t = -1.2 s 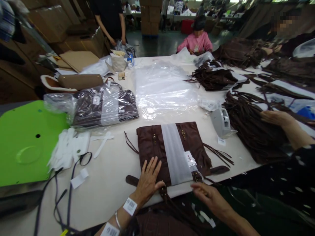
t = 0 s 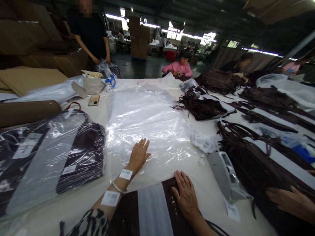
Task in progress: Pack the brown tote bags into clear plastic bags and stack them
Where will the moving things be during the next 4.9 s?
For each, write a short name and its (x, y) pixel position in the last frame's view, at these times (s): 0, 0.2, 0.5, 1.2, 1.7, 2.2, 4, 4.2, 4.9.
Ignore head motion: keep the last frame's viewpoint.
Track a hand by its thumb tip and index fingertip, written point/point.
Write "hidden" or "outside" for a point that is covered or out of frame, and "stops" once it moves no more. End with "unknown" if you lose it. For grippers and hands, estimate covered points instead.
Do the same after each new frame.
clear plastic bag: (148, 128) (148, 129) (148, 129) (148, 129) (150, 131) (144, 194) outside outside outside
left hand: (147, 152)/(149, 143) (148, 146)/(147, 147) (144, 140)/(143, 141) (144, 140)/(141, 141) (142, 142)/(137, 145) outside (124, 181)/(124, 178) (120, 149)/(118, 143) outside
right hand: (173, 188)/(175, 173) (174, 188)/(175, 173) (174, 187)/(175, 174) (173, 187)/(175, 174) (172, 188)/(174, 175) (177, 216)/(168, 204) outside outside outside

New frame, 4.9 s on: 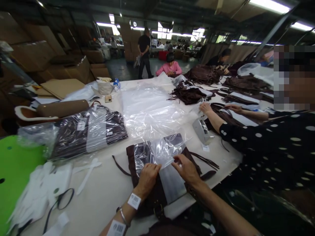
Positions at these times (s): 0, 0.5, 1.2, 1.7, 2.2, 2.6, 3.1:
clear plastic bag: (160, 141) (158, 140) (163, 149) (163, 154) (166, 155) (170, 164) (166, 164)
left hand: (155, 170)/(161, 165) (144, 163)/(149, 160) (152, 161)/(154, 163) unknown
right hand: (173, 162)/(171, 159) (173, 158)/(173, 160) (169, 175)/(165, 171) (172, 166)/(171, 166) (174, 162)/(178, 163) (191, 146)/(190, 149) (183, 168)/(181, 166)

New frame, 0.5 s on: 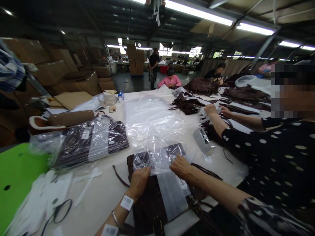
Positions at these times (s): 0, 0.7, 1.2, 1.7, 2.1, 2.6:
clear plastic bag: (158, 149) (164, 159) (163, 164) (167, 165) (170, 174) (166, 174)
left hand: (145, 173)/(149, 171) (152, 171)/(155, 174) unknown
right hand: (173, 169)/(174, 171) (170, 188)/(166, 183) (173, 177)/(172, 177) (175, 172)/(179, 173) (190, 155)/(190, 158) (184, 178)/(182, 177)

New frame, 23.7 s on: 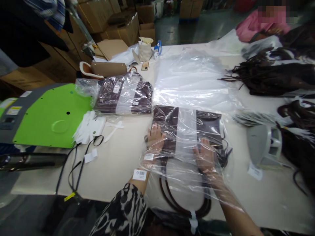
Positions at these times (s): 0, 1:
left hand: (164, 135)/(159, 127) (161, 192)/(163, 175)

